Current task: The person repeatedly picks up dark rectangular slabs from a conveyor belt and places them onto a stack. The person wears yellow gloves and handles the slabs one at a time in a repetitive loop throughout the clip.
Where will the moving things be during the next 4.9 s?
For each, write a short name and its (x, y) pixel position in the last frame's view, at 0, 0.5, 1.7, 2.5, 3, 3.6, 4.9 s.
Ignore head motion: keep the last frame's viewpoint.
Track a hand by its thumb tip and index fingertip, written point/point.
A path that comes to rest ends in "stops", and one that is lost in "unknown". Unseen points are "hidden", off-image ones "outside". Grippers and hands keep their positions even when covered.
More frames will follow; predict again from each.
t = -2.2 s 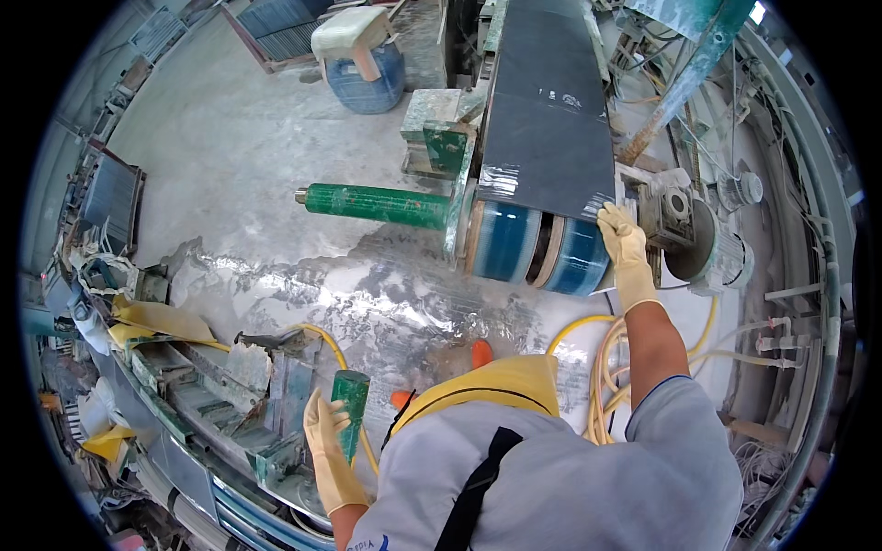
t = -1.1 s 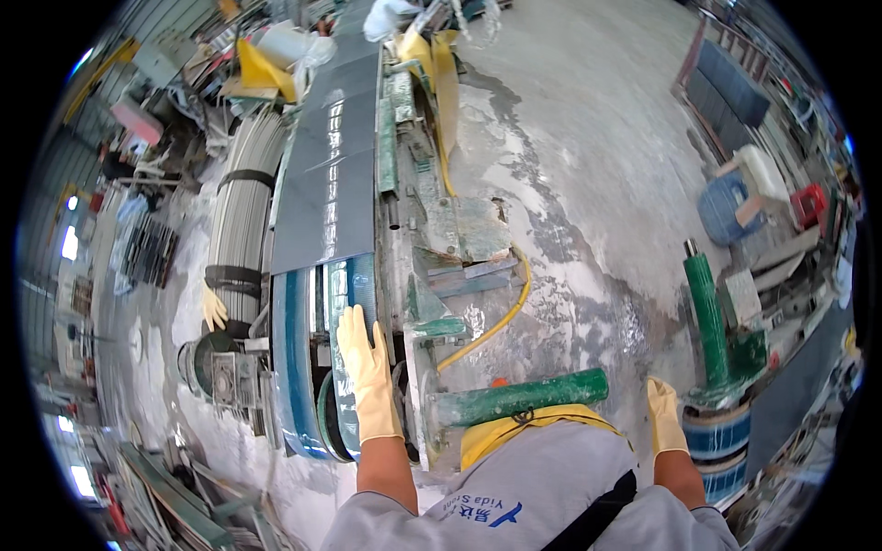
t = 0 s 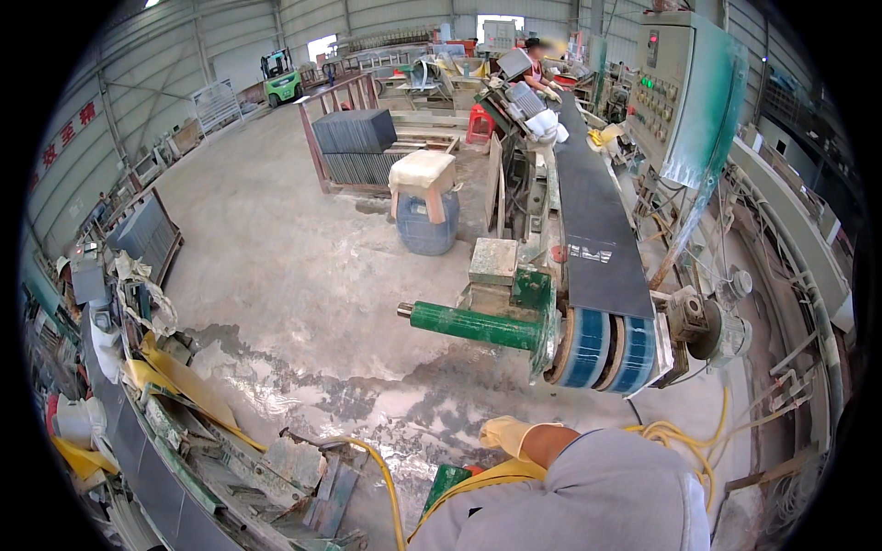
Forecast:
right hand: (482, 441)/(481, 438) (467, 443)/(466, 441) (460, 441)/(459, 441) (467, 442)/(464, 439) stops

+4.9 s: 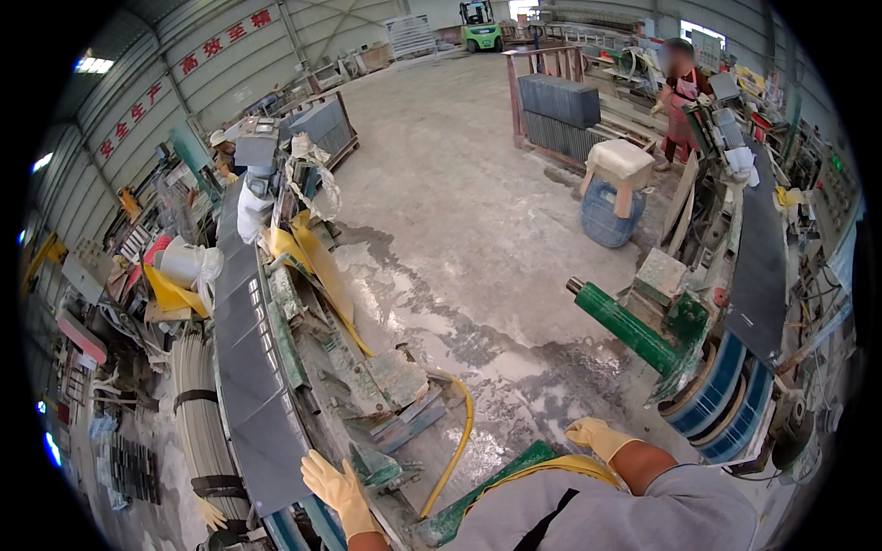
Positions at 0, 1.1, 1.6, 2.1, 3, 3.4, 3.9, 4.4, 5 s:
left hand: (344, 465)/(310, 453) (347, 464)/(314, 452) (347, 463)/(316, 452) (348, 463)/(316, 452) (347, 463)/(316, 452) (347, 464)/(314, 452) (348, 464)/(314, 452) (349, 463)/(316, 453) (340, 485)/(319, 473)
right hand: (568, 434)/(565, 432) (573, 435)/(571, 433) (574, 437)/(573, 435) (575, 436)/(573, 434) (575, 436)/(575, 437) (572, 438)/(571, 435) (571, 436)/(571, 436) (577, 431)/(576, 431) (589, 431)/(590, 431)

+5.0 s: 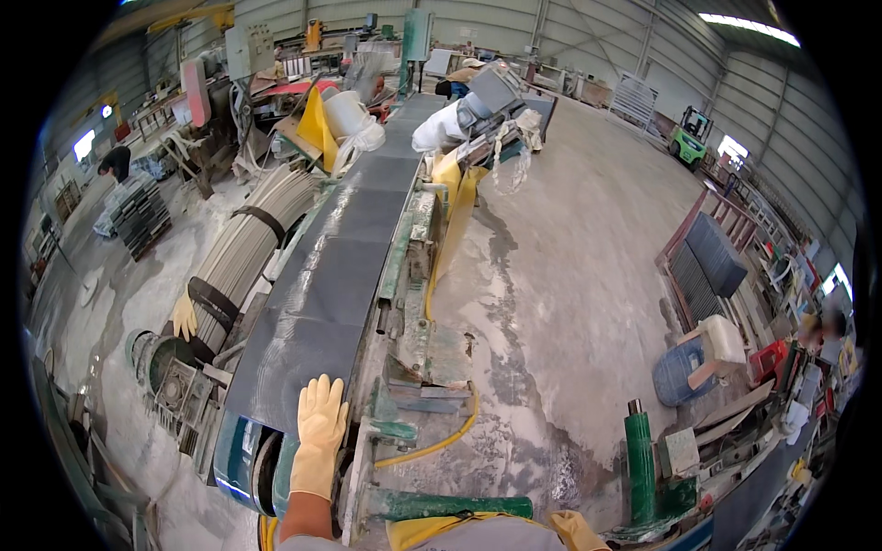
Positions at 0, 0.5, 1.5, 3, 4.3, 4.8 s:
dark gray stone slab: (292, 372) (292, 372) (292, 372) (289, 403) (271, 394) (247, 426)
left hand: (346, 406)/(338, 383) (355, 360)/(349, 337) (343, 389)/(333, 367) (243, 410)/(226, 395) (234, 426)/(252, 415) (236, 482)/(245, 453)
right hand: (550, 518)/(548, 519) (544, 505)/(541, 503) (537, 509)/(537, 504) (540, 498)/(536, 498) (549, 500)/(547, 499) (542, 483)/(537, 478)

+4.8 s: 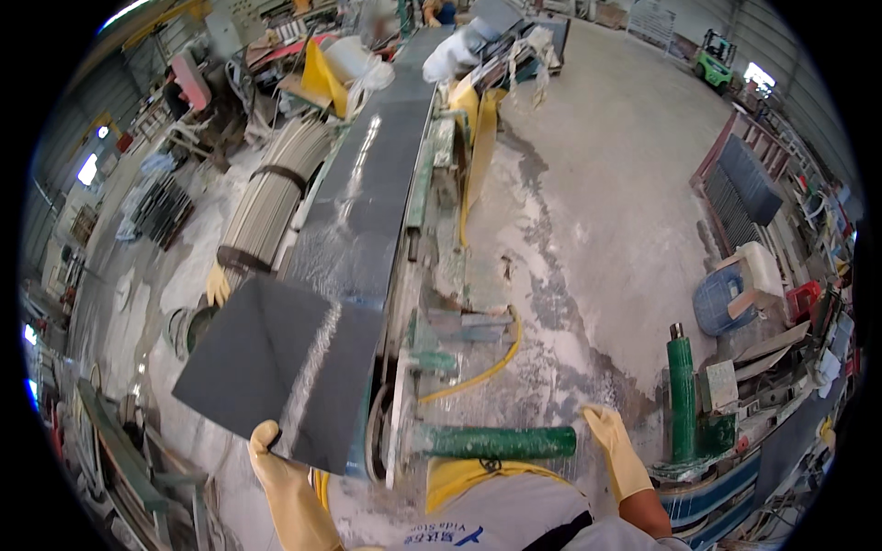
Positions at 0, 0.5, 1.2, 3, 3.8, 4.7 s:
dark gray stone slab: (276, 369) (630, 452) (729, 527) (760, 511) (763, 472) (763, 472)
left hand: (272, 430)/(281, 401) (564, 487)/(578, 443) (719, 491)/(719, 480) (764, 464)/(768, 459) (617, 436)/(611, 413) (374, 318)/(369, 295)
right hand: (586, 411)/(581, 406) (643, 466)/(622, 449) (682, 539)/(688, 531) (726, 512)/(716, 501) (667, 502)/(648, 501) (595, 436)/(585, 435)

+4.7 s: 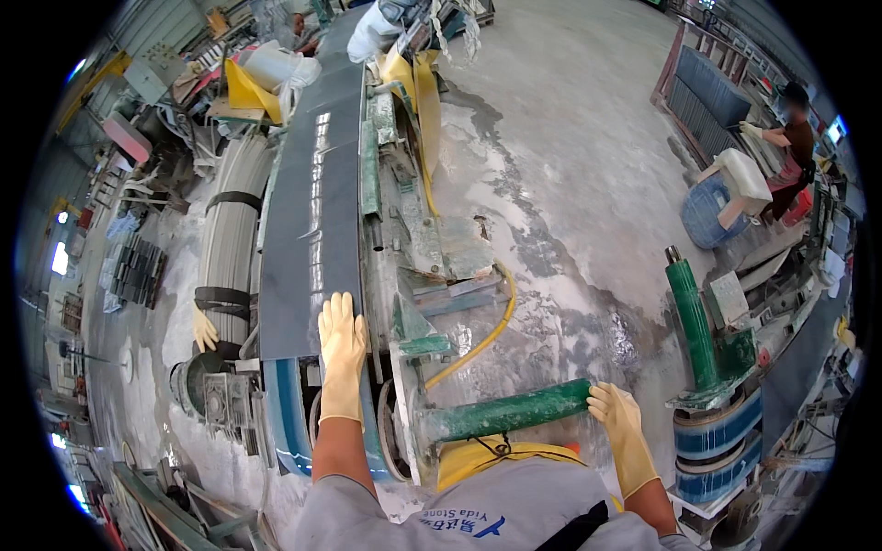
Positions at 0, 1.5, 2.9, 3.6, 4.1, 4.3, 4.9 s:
dark gray stone slab: (309, 314) (309, 314) (309, 314) (309, 314) (309, 314) (309, 314) (311, 340)
left hand: (357, 317)/(345, 295) (368, 346)/(354, 326) (292, 361)/(273, 351) (281, 367)/(262, 358) (287, 359)/(281, 345) (299, 392)/(292, 376) (286, 400)/(292, 384)
right hand: (612, 385)/(602, 385) (600, 353)/(589, 356) (590, 365)/(583, 369) (597, 367)/(587, 373) (595, 380)/(587, 385) (595, 378)/(587, 383) (621, 393)/(618, 396)

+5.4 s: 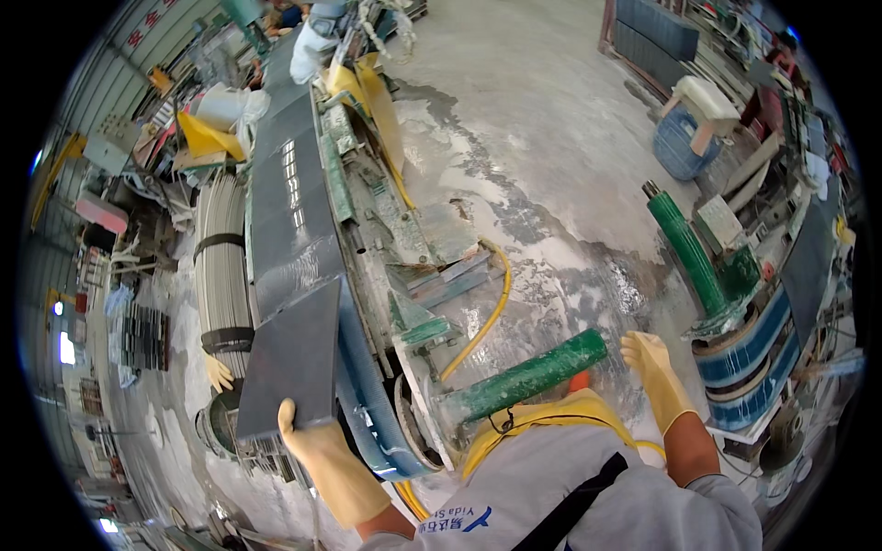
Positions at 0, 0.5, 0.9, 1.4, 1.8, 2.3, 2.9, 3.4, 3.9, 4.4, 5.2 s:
dark gray stone slab: (294, 365) (582, 354) (762, 360) (792, 362) (793, 340) (786, 334) stops
left hand: (289, 404)/(287, 382) (466, 430)/(482, 378) (720, 356)/(719, 345) (768, 332)/(764, 317) (770, 314)/(764, 301) (770, 310)/(764, 298) (757, 261)/(756, 249) (568, 320)/(549, 307) (487, 355)/(472, 340) (347, 341)/(330, 329) (337, 223)/(323, 212)
right hand: (636, 333)/(629, 334) (627, 337)/(595, 332) (751, 396)/(737, 386) (770, 402)/(763, 394) (773, 382)/(771, 375) (758, 380)/(757, 375) (794, 373)/(779, 375) (721, 355)/(704, 354) (674, 337)/(657, 334) (615, 322)/(603, 325) (617, 330)/(597, 327)

